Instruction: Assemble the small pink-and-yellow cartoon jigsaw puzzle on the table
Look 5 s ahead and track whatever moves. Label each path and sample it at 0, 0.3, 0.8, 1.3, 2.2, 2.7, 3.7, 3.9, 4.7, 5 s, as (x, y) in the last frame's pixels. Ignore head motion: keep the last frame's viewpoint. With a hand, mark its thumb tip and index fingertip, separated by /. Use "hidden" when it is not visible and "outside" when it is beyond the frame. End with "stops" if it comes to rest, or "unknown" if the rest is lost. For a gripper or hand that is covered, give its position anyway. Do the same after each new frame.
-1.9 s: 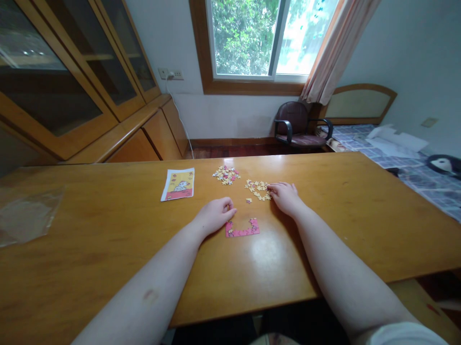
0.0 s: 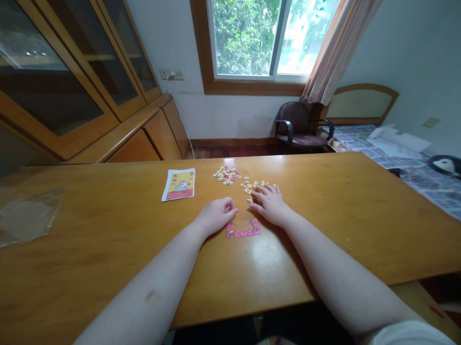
bunch of yellow puzzle pieces: (256, 187) (258, 187) (259, 187) (257, 186) (262, 183) (264, 183) (262, 182) (261, 182) (266, 188) (266, 188)
pale yellow puzzle piece: hidden (242, 196) (242, 196) (240, 200) (235, 204) (234, 202) (231, 199) stops
left hand: (236, 211)/(232, 213) (235, 210)/(234, 208) (240, 208)/(239, 200) (241, 207)/(239, 202) (235, 205)/(234, 202) (233, 203)/(235, 203) (228, 201)/(227, 201) stops
right hand: (249, 205)/(250, 195) (245, 211)/(243, 197) (245, 204)/(245, 190) (245, 201)/(245, 190) (258, 197)/(255, 198) (249, 202)/(249, 201) (242, 192)/(244, 177) (256, 193)/(255, 184) (272, 199)/(269, 196) (270, 202)/(269, 200)

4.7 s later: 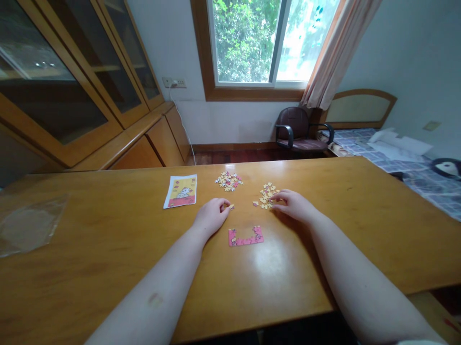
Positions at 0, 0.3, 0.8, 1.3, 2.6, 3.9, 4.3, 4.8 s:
left hand: (229, 208)/(229, 207) (229, 208)/(229, 208) (229, 208)/(230, 209) (229, 208)/(229, 209) (227, 207)/(228, 205) (237, 207)/(236, 208) (245, 207)/(249, 203) (251, 215)/(254, 203)
right hand: (274, 205)/(271, 202) (272, 208)/(271, 206) (284, 202)/(282, 198) (281, 200)/(280, 200) (278, 197)/(274, 196) (268, 206)/(267, 207) (257, 208)/(254, 209) (258, 208)/(256, 208)

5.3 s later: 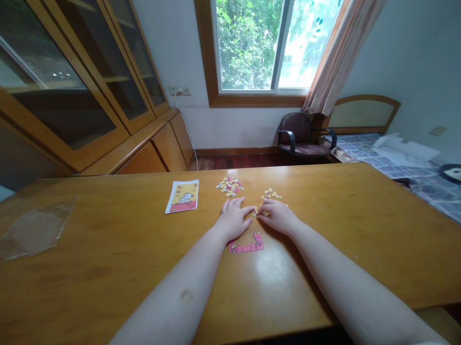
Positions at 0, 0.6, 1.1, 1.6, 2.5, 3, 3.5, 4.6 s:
right hand: (260, 215)/(259, 216) (258, 214)/(256, 214) (257, 212)/(257, 212) (258, 212)/(256, 214) (260, 212)/(257, 215) (257, 211)/(255, 206) (256, 211)/(253, 208) (259, 212)/(255, 213)

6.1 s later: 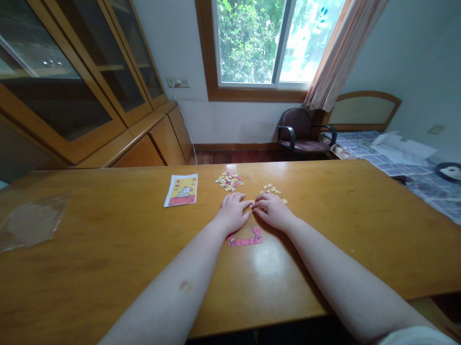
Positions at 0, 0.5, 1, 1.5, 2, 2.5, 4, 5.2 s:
yellow puzzle edge piece: hidden hidden hidden hidden hidden (284, 201) (283, 201) (258, 219)
left hand: (250, 212)/(252, 204) (251, 211)/(252, 204) (249, 212)/(252, 203) (249, 211)/(252, 204) (249, 210)/(252, 206) (248, 210)/(251, 206) (277, 274)/(272, 271) (271, 265)/(264, 233)
right hand: (255, 209)/(253, 210) (255, 210)/(253, 211) (261, 205)/(258, 204) (284, 197)/(281, 197) (286, 192)/(282, 193) (286, 196)/(286, 196) (286, 205)/(285, 202) (260, 221)/(258, 218)

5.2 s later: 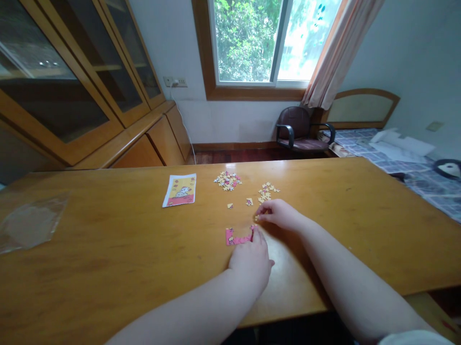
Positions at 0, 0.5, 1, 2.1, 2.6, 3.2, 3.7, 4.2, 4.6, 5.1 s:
yellow puzzle edge piece: hidden hidden hidden hidden hidden (270, 206) (271, 206) (271, 209) (270, 207) (260, 203)
left hand: (270, 263)/(263, 232) (270, 263)/(264, 232) (269, 264)/(262, 232) (264, 230)/(260, 231) (233, 196)/(228, 207) (217, 187)/(215, 196) (221, 189)/(218, 199) (222, 190)/(219, 199) (223, 190)/(220, 199) (245, 208)/(245, 208)
right hand: (259, 220)/(257, 217) (256, 221)/(253, 220) (257, 221)/(252, 221) (281, 193)/(277, 193) (279, 189)/(275, 187) (282, 190)/(277, 190) (272, 209)/(269, 209) (273, 212)/(272, 210) (274, 212)/(274, 210) (262, 206)/(259, 204)

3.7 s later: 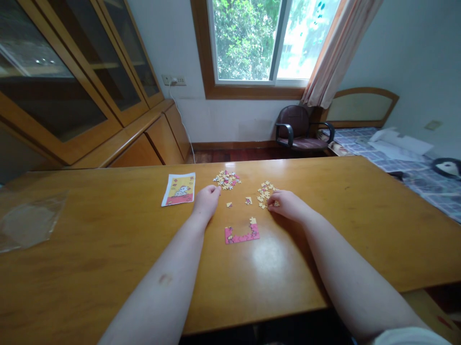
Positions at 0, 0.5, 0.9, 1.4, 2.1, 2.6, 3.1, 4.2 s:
yellow puzzle edge piece: (269, 205) (270, 208) (269, 206) (258, 202) (233, 217) (228, 225) stops
left hand: (220, 188)/(217, 198) (221, 189)/(217, 198) (221, 189)/(218, 198) (243, 207)/(244, 206) (234, 215)/(233, 216) (226, 222)/(228, 222) stops
right hand: (270, 207)/(268, 207) (271, 211)/(271, 209) (272, 210)/(272, 208) (260, 205)/(258, 203) (243, 241)/(239, 228) (238, 258)/(229, 232) stops

